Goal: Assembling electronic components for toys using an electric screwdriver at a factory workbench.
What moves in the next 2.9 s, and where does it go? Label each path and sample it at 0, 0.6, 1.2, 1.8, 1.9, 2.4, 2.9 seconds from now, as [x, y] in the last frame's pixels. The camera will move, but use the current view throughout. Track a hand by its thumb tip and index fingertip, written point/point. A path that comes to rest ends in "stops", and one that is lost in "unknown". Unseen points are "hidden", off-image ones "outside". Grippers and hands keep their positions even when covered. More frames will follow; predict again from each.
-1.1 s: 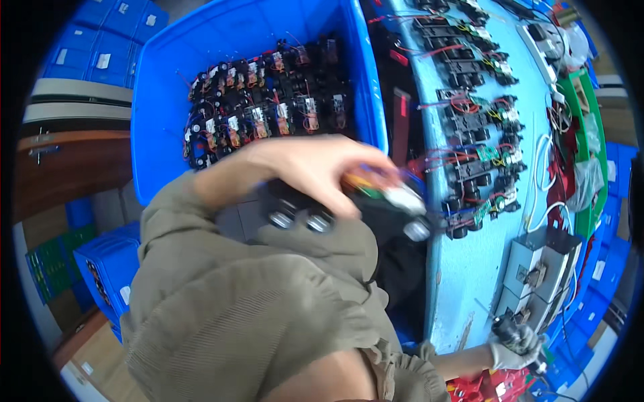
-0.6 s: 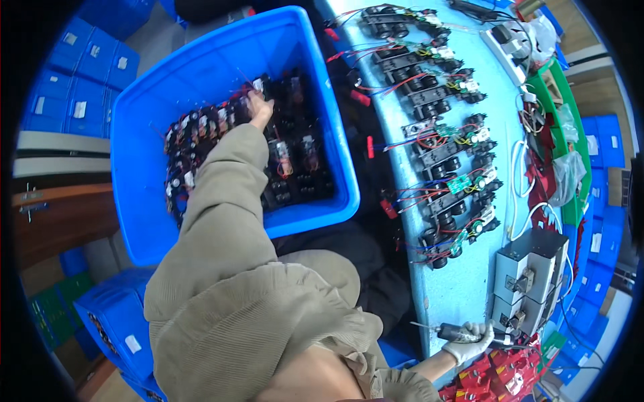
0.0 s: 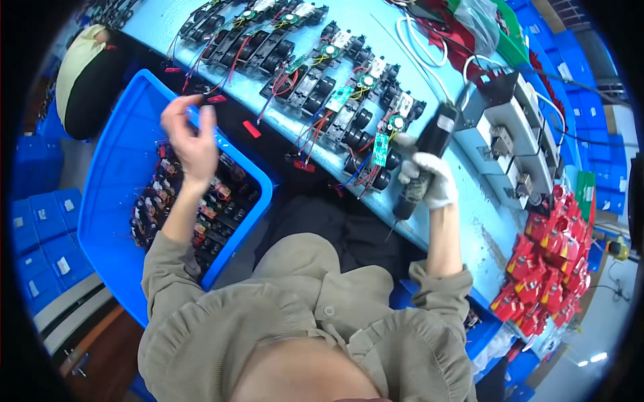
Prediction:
black electric screwdriver: [425, 161] [451, 191] [446, 193] [464, 204] [458, 207] [465, 216] [457, 209]
black toy truck chassis with wiring: [382, 144] [427, 170] [425, 177] [434, 195] [432, 195] [437, 204] [432, 194]
black toy truck chassis with wiring: [350, 106] [350, 106] [350, 106] [368, 98] [367, 111] [359, 137] [359, 137]
left hand: [203, 116]/[187, 104] [440, 306]/[454, 275] [411, 210]/[417, 172] [382, 159]/[384, 155] [384, 159]/[385, 155] [450, 121]/[460, 91] [404, 199]/[398, 211]
right hand: [422, 154]/[408, 138] [442, 189]/[430, 167] [431, 201]/[424, 174] [442, 220]/[439, 187] [438, 223]/[435, 193] [438, 235]/[440, 207] [430, 224]/[437, 202]

